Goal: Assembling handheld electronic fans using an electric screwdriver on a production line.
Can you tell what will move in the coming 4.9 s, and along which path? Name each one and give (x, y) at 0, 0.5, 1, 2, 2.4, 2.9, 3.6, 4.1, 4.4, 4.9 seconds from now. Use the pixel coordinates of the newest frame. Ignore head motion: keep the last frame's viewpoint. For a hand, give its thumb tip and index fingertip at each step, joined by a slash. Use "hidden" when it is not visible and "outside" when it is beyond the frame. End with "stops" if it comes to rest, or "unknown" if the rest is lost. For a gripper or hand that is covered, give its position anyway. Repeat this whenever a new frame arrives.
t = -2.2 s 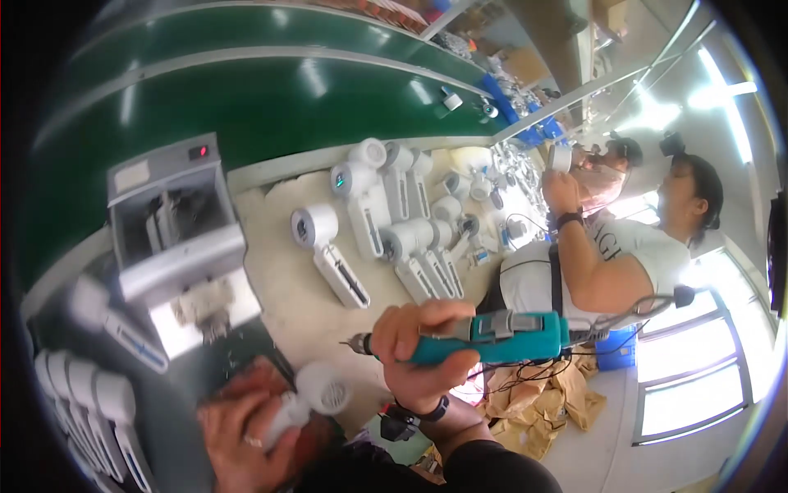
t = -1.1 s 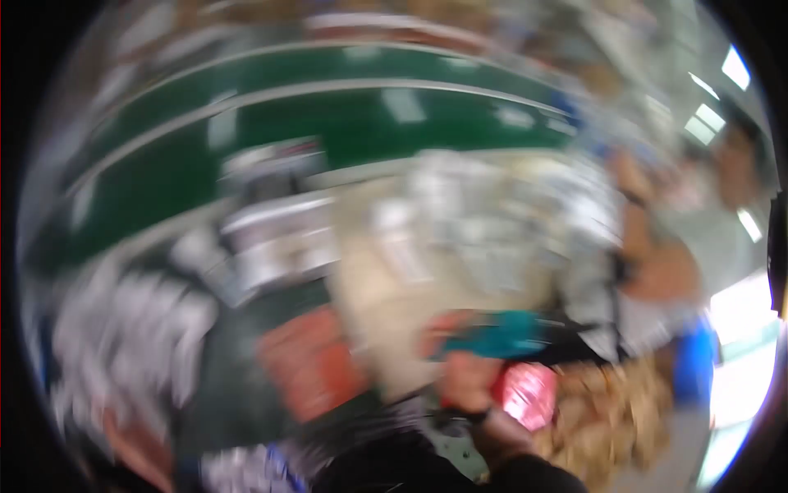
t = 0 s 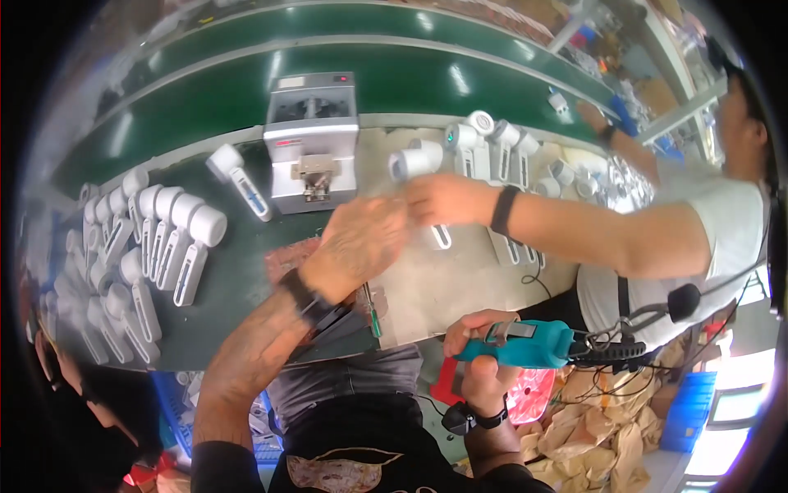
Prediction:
teal electric screwdriver: (517, 345) (505, 323) (477, 280) (397, 241) (399, 238) (402, 238) (399, 237) (409, 191) (349, 107) (375, 141)
white handheld fan: (419, 191) (415, 194) (371, 266) (358, 283) (358, 286) (355, 285) (352, 288) (361, 275) (350, 268) (359, 262)
left hand: (396, 236)/(398, 213) (433, 221)/(428, 191) (357, 279)/(357, 247) (347, 299)/(338, 269) (347, 298)/(335, 282) (349, 300)/(337, 281) (350, 298)/(331, 285) (348, 287)/(342, 267) (344, 283)/(337, 253) (345, 281)/(341, 247)
right hand: (486, 369)/(474, 315) (474, 348)/(460, 300) (446, 294)/(431, 261) (380, 262)/(360, 218) (373, 257)/(355, 217) (365, 260)/(352, 214) (363, 262)/(349, 216) (387, 181)/(352, 161) (313, 104)/(308, 110) (331, 147)/(322, 152)

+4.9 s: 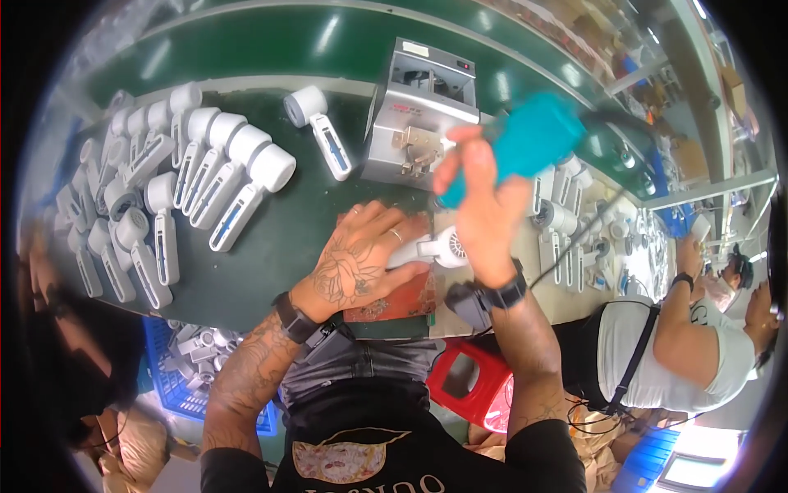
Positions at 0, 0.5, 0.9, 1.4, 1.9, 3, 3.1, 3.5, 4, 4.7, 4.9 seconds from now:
teal electric screwdriver: (515, 149) (509, 194) (503, 182) (479, 109) (530, 224) (573, 350) (560, 348) (524, 337) (537, 358) (575, 252) (541, 140)
white handheld fan: (427, 250) (422, 254) (423, 251) (412, 253) (423, 249) (271, 188) (143, 162) hidden hidden hidden hidden
white handheld fan: (508, 181) (508, 181) (508, 181) (508, 181) (508, 181) (508, 181) (508, 181) (508, 181) (504, 176) (434, 253) (429, 254)
left hand: (416, 268)/(421, 233) (420, 270)/(414, 240) (420, 268)/(412, 239) (416, 266)/(418, 235) (409, 259)/(420, 228) (257, 230)/(245, 196) (141, 201)/(139, 187) (252, 162)/(238, 132) (511, 193)/(490, 180) (413, 261)/(419, 236) (423, 268)/(428, 230)
right hand: (475, 138)/(451, 137) (467, 187)/(452, 192) (471, 177)/(452, 184) (443, 103)/(429, 113) (496, 224)/(471, 205) (582, 366)/(540, 320) (566, 367)/(523, 316) (490, 355)/(480, 312) (520, 388)/(491, 331) (580, 257)/(525, 209) (523, 126)/(481, 114)

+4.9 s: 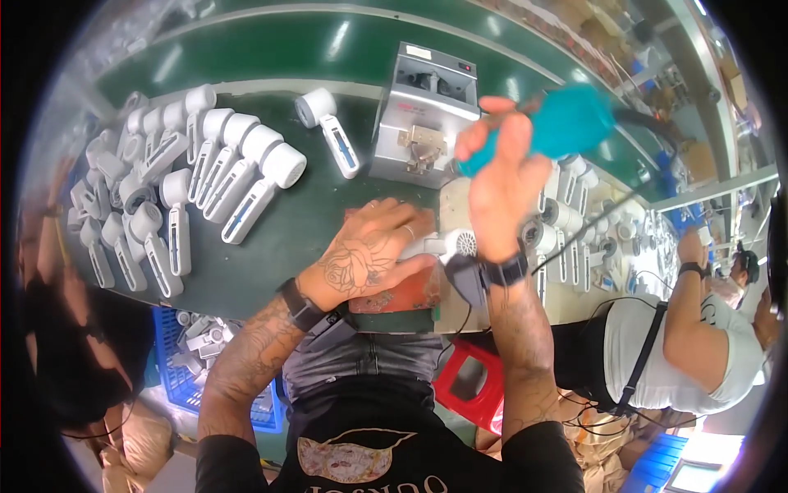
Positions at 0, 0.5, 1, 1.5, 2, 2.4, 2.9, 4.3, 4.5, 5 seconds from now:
teal electric screwdriver: (539, 131) (488, 120) (520, 184) (509, 181) (490, 100) (552, 210) (523, 207) (548, 334) (557, 352) (555, 317)
white handheld fan: (435, 246) (423, 241) (431, 243) (429, 238) (416, 244) (438, 238) (428, 237) hidden hidden hidden
left hand: (429, 261)/(434, 224) (424, 257)/(427, 222) (426, 258)/(430, 220) (427, 256)/(428, 217) (422, 254)/(430, 221) (422, 248)/(430, 219) (418, 248)/(427, 219) (102, 165)/(91, 148) (441, 216)/(436, 193) (523, 266)/(513, 251)
right hand: (521, 117)/(482, 109) (457, 113)/(436, 125) (495, 178)/(468, 172) (478, 180)/(461, 182) (461, 89)/(440, 97) (525, 204)/(490, 182) (488, 211)/(467, 204) (503, 346)/(502, 315) (534, 377)/(507, 325) (526, 336)/(531, 303)

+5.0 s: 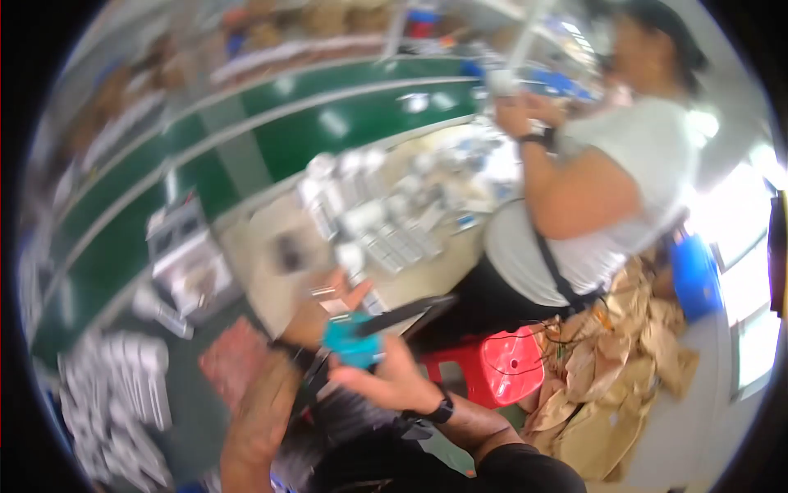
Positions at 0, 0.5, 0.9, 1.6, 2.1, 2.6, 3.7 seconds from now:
teal electric screwdriver: (352, 339) (267, 311) (332, 343) (303, 356) (337, 307) (167, 241) (220, 290)
white handheld fan: (357, 274) (357, 274) (357, 274) (331, 285) (257, 358) (247, 363) (247, 357)
left hand: (338, 300)/(323, 295) (251, 380)/(240, 366) (301, 319)/(293, 305) (325, 287)/(312, 277) (253, 371)/(241, 357) (260, 371)/(240, 347) (257, 367)/(235, 341)
right hand: (326, 380)/(323, 346) (269, 346)/(268, 301) (316, 378)/(312, 356) (305, 392)/(303, 350) (322, 308)/(298, 305) (151, 256)/(158, 258) (204, 311)/(214, 309)

